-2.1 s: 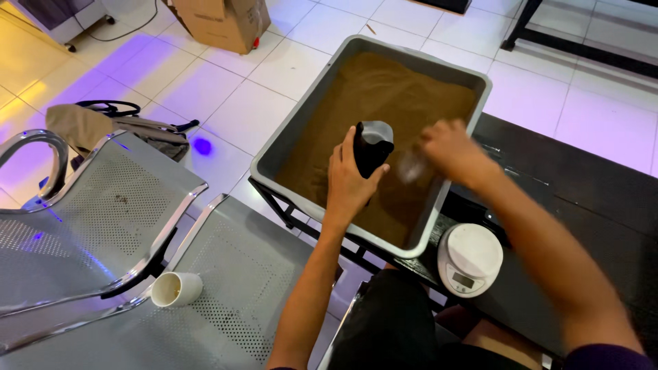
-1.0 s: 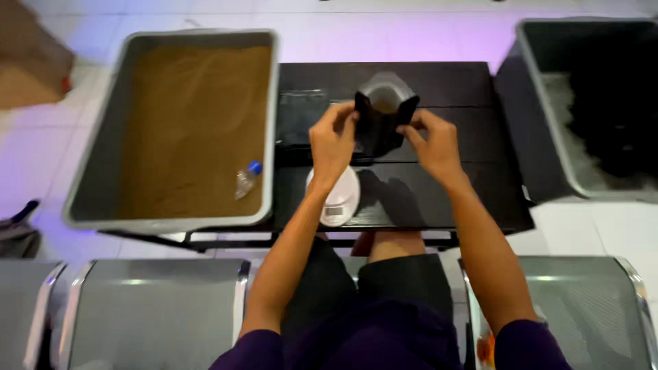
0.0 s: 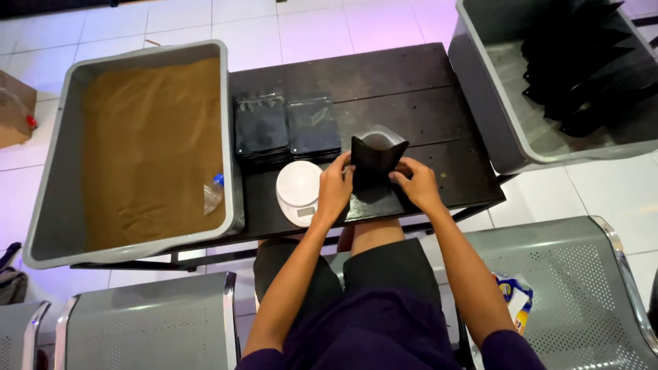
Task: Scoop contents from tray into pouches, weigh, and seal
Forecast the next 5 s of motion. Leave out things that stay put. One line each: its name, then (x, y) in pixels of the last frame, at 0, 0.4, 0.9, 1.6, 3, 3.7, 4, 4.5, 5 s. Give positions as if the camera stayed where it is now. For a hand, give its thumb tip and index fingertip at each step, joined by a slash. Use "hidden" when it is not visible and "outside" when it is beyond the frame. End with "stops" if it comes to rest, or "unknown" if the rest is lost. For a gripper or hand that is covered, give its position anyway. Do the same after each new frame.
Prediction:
black stand-up pouch: (376, 159) (362, 150) (292, 170) (290, 171) (256, 132) (160, 153) (158, 157) (164, 157) (178, 134)
left hand: (354, 168)/(354, 154) (332, 162)/(335, 154) (267, 192)/(262, 176) (263, 212)/(267, 200) (229, 156)/(230, 152) (175, 175)/(168, 167) (185, 171)/(190, 169) (181, 173)/(186, 171) (163, 162)/(150, 150)
right hand: (390, 174)/(392, 163) (380, 164)/(381, 161) (316, 182)/(313, 172) (339, 183)/(336, 179) (271, 169)/(277, 135) (186, 174)/(190, 133) (180, 170)/(180, 134) (184, 171)/(189, 136) (210, 164)/(220, 135)

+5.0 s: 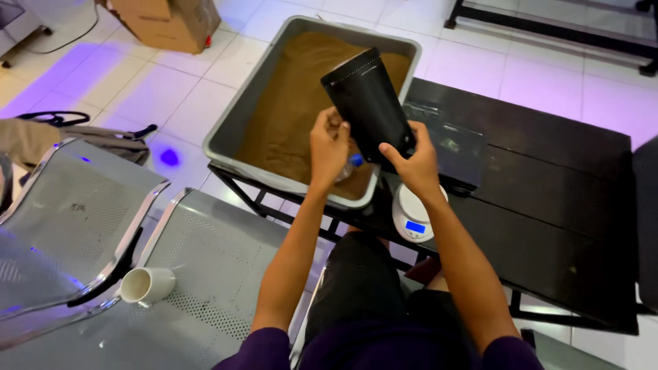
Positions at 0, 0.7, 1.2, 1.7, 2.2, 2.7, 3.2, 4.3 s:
black stand-up pouch: (369, 106) (474, 168) (438, 187) (437, 185) (437, 185) (439, 174) (421, 137) (404, 148)
left hand: (345, 123)/(341, 109) (441, 164)/(450, 155) (407, 182)/(409, 165) (393, 192)/(397, 185) (395, 194)/(399, 187) (409, 172)/(411, 171) (403, 158)/(402, 162) (390, 163)/(390, 161)
right hand: (383, 144)/(403, 124) (482, 184)/(477, 181) (462, 201)/(464, 191) (478, 212)/(474, 205) (466, 213)/(466, 205) (454, 192)/(456, 192) (445, 167)/(478, 127) (446, 177)/(450, 165)

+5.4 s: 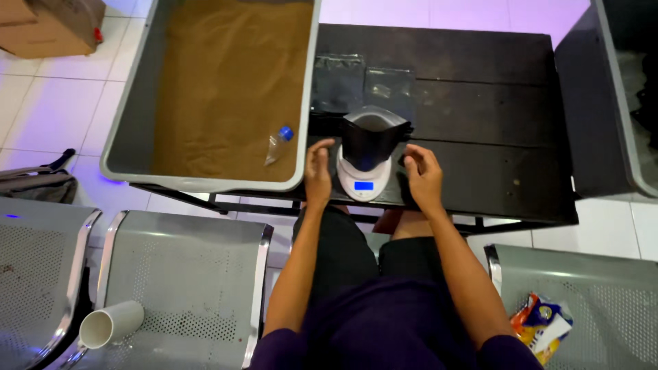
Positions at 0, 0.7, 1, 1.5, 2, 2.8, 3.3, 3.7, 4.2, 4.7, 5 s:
black stand-up pouch: (370, 140) (370, 140) (370, 140) (373, 143) (435, 150) (447, 167) stops
left hand: (321, 149)/(327, 141) (327, 152)/(331, 145) (328, 153)/(331, 144) (348, 147)/(347, 139) (404, 144)/(405, 140) (442, 164)/(446, 154) (442, 164)/(442, 152) (445, 157)/(448, 150) (450, 155)/(452, 149) (448, 156)/(450, 152) (441, 158)/(454, 147)
right hand: (407, 157)/(408, 146) (411, 160)/(406, 157) (410, 161)/(406, 156) (400, 149)/(399, 143) (463, 152)/(462, 157) (449, 166)/(457, 161) (448, 163)/(458, 160) (449, 156)/(456, 155) (447, 157)/(454, 153) (446, 155)/(451, 154) (457, 159)/(456, 153)

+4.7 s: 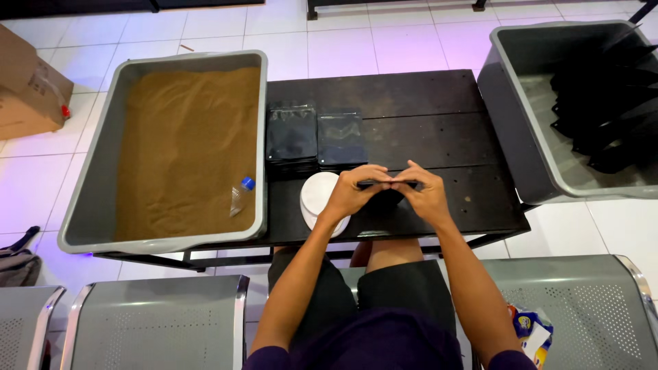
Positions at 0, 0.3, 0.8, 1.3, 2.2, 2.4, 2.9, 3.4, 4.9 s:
black stand-up pouch: (387, 193) (388, 192) (392, 190) (460, 151) outside outside outside hidden hidden
black stand-up pouch: (341, 138) (341, 138) (341, 138) (341, 138) (341, 138) (341, 138) (341, 138) (341, 138) (379, 156)
left hand: (389, 185)/(389, 181) (383, 187)/(391, 177) (378, 187)/(384, 173) (427, 150)/(446, 134) outside outside (641, 149)/(653, 130) (366, 164)/(369, 154) (326, 157)/(328, 155)
right hand: (389, 184)/(393, 182) (402, 186)/(400, 180) (399, 187)/(401, 173) (443, 164)/(481, 139) outside (651, 167)/outside outside (370, 158)/(373, 140) (435, 150)/(436, 136)

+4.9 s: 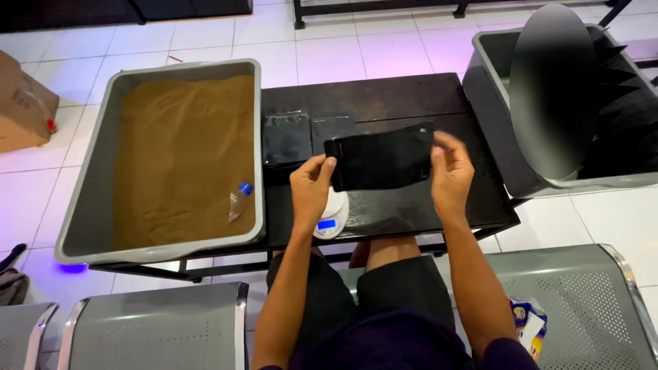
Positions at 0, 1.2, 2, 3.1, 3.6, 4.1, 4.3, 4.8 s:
black stand-up pouch: (380, 158) (370, 158) (358, 163) (388, 165) (393, 172) (391, 180) (391, 170) (341, 161)
left hand: (332, 161)/(334, 159) (387, 180)/(378, 166) (393, 184)/(386, 190) (343, 157)/(322, 134) (347, 154)/(340, 155) (329, 164)/(331, 170) (343, 168)/(322, 146) (352, 186)/(351, 137)
right hand: (436, 150)/(436, 137) (384, 199)/(390, 169) (397, 183)/(391, 180) (418, 198)/(418, 204) (419, 198)/(419, 204) (413, 194)/(416, 176) (412, 190)/(416, 175) (342, 178)/(363, 163)

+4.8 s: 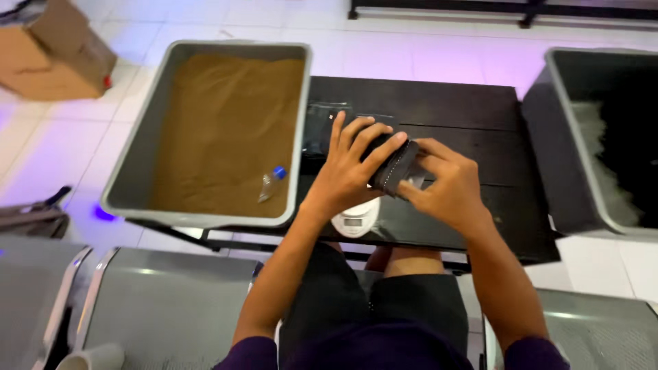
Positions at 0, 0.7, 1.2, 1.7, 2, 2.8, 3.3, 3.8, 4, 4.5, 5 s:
black stand-up pouch: (382, 159) (174, 146) (182, 137) (184, 133) (190, 131) (215, 144) (186, 131) (202, 134) (214, 136) (213, 138) (191, 128)
clear bottle scoop with blue cap: (271, 184) (265, 179) (251, 139) (253, 129) (255, 124) (220, 109) (258, 173) (257, 98) (241, 82) (217, 100) (270, 183)
left hand: (391, 187)/(403, 137) (206, 148)/(125, 114) (213, 139)/(148, 113) (216, 137)/(154, 115) (224, 140)/(160, 113) (244, 158)/(198, 118) (216, 135)/(156, 111) (232, 142)/(176, 112) (242, 149)/(192, 114) (243, 149)/(194, 114) (218, 131)/(163, 110)
right hand: (385, 178)/(409, 165) (281, 176)/(272, 168) (274, 130)/(257, 120) (252, 160)/(252, 155) (262, 125)/(262, 116) (247, 100)/(230, 96) (259, 180)/(255, 169) (272, 102)/(262, 87) (261, 88)/(250, 67) (245, 88)/(230, 88) (277, 187)/(270, 182)

